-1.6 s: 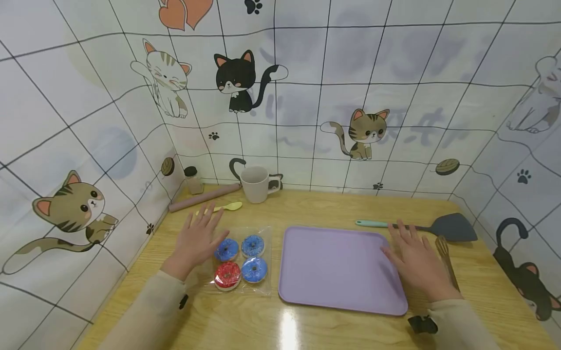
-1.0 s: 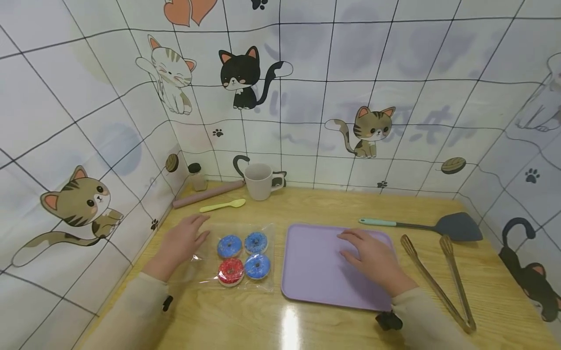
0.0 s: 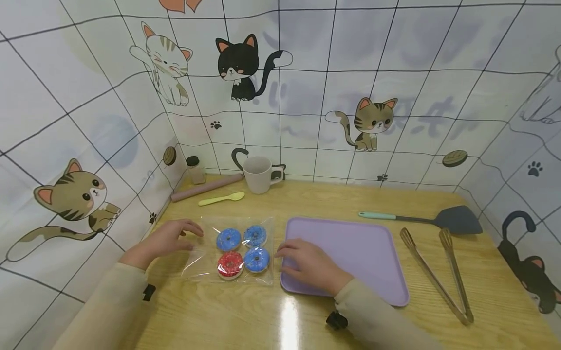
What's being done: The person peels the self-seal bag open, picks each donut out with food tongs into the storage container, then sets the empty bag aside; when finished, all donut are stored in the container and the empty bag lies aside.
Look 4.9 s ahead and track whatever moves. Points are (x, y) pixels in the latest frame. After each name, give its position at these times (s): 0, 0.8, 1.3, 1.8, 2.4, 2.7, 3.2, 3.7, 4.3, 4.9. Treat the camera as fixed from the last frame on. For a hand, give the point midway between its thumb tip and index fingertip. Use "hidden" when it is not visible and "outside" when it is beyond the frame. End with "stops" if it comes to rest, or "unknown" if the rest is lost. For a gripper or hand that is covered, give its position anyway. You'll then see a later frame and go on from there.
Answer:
left hand: (201, 241) (211, 252) stops
right hand: (281, 264) (268, 281) (269, 282) (271, 283) (274, 279) (276, 278) (282, 277) (283, 270) (267, 255) (265, 254)

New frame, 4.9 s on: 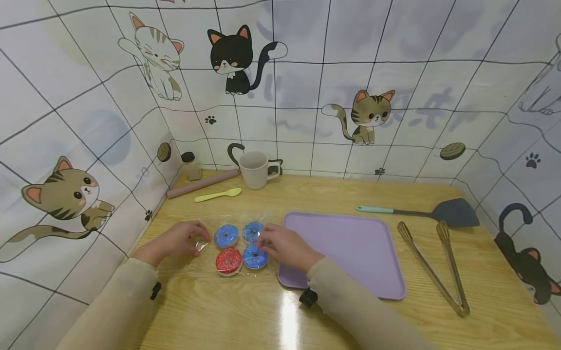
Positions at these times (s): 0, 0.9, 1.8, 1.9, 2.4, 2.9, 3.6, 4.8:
right hand: (262, 251) (274, 250) (282, 254) (281, 252) (271, 245) (276, 243) (286, 246) (298, 250)

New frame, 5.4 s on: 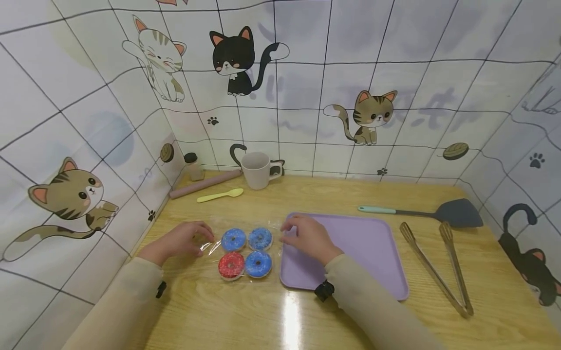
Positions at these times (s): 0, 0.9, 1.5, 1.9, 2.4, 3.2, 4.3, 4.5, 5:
left hand: (211, 249) (211, 248) (232, 240) (235, 244) (234, 244) (229, 238) stops
right hand: (285, 236) (296, 235) (285, 259) (286, 259) (286, 259) (290, 260) (374, 255) (394, 255) (436, 261)

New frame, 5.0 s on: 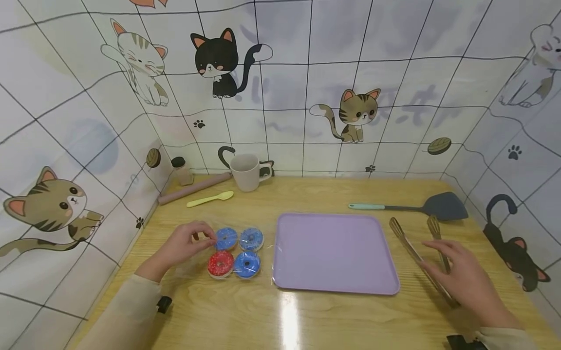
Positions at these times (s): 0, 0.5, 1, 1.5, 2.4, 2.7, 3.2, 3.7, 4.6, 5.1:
metal food tongs: (430, 259) (429, 259) (430, 256) (424, 245) (357, 247) (336, 249) (308, 253) (287, 250) (287, 240) (286, 242)
right hand: (424, 254) (431, 254) (438, 253) (432, 252) (369, 254) (347, 255) (320, 257) (303, 255) (299, 244) (298, 245)

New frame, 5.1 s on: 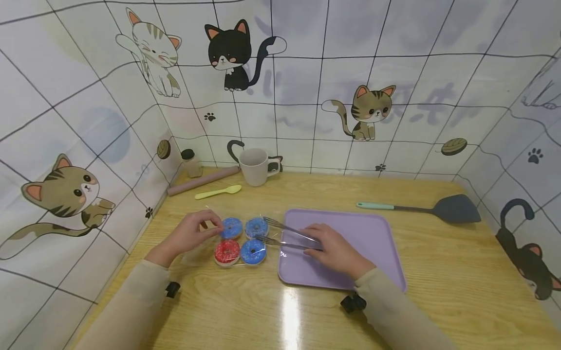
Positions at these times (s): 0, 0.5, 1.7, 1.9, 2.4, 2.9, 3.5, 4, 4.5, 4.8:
metal food tongs: (294, 238) (303, 243) (335, 254) (345, 253) (373, 247) (397, 245) (405, 248) (394, 244) (349, 246) (323, 252)
blue donut with dark sprinkles: (256, 228) (263, 232) (288, 241) (297, 239) (328, 230) (353, 224) (361, 225) stops
right hand: (305, 242) (315, 247) (349, 259) (357, 258) (386, 256) (408, 252) (417, 256) (403, 251) (362, 252) (336, 258)

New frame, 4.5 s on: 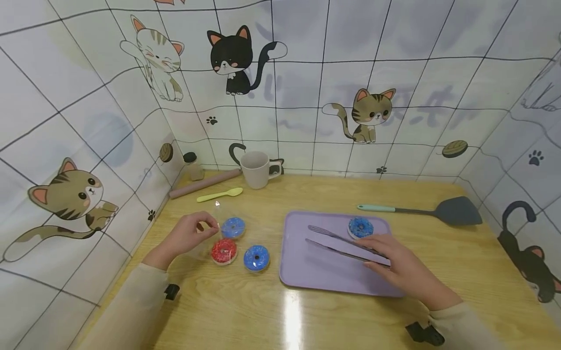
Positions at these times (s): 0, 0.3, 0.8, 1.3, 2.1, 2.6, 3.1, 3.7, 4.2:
metal food tongs: (350, 248) (325, 254) (307, 258) (300, 260) (293, 263) (309, 260) (330, 256) (351, 248) (356, 245)
blue donut with light sprinkles: (256, 258) (256, 258) (256, 258) (256, 258) (255, 259) (268, 253) (289, 246) (309, 233) (314, 230)
right hand: (363, 254) (337, 260) (318, 260) (312, 262) (308, 264) (322, 263) (344, 261) (360, 251) (363, 248)

